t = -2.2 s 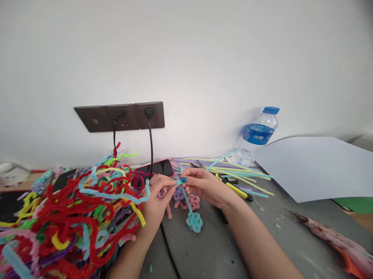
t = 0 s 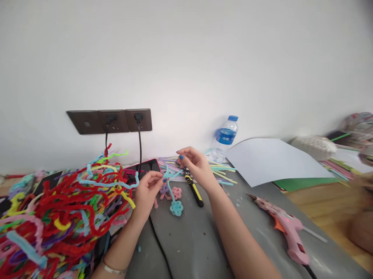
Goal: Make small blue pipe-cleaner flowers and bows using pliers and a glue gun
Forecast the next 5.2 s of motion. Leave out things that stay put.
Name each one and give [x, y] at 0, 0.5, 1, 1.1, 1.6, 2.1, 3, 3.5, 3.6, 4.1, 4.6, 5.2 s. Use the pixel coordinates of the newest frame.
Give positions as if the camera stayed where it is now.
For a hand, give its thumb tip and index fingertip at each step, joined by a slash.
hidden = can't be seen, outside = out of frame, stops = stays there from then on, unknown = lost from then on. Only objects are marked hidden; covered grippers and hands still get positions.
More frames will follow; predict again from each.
light blue pipe-cleaner flower with stem: [168, 176] [194, 204] [194, 216] [196, 219] [197, 225] stops
pink glue gun: [283, 220] [290, 224] [303, 227] [305, 228] [258, 244] [250, 251] [252, 254] [257, 259] [258, 260] [264, 266] [271, 274] [325, 255]
left hand: [165, 180]/[162, 178] [185, 201]/[188, 201] [186, 213]/[190, 215] [188, 215]/[192, 217] [189, 222]/[194, 225] stops
right hand: [180, 157]/[178, 155] [292, 227]/[305, 245] unknown

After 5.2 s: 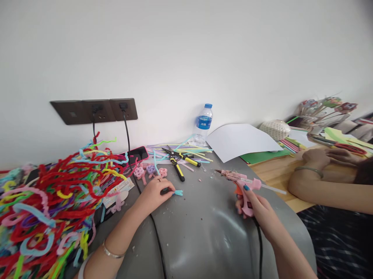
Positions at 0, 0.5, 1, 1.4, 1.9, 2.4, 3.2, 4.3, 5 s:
yellow and black pliers: [177, 159] [177, 159] [177, 159] [177, 159] [174, 158] [209, 137] [222, 189] [206, 204] [206, 205]
right hand: [241, 185]/[235, 199] [245, 177]/[245, 192] [253, 185]/[261, 193] [214, 171]/[212, 174] [176, 167]/[177, 166] [209, 146]/[210, 151] [224, 203]/[219, 205] [210, 218]/[213, 224] [211, 217]/[213, 223]

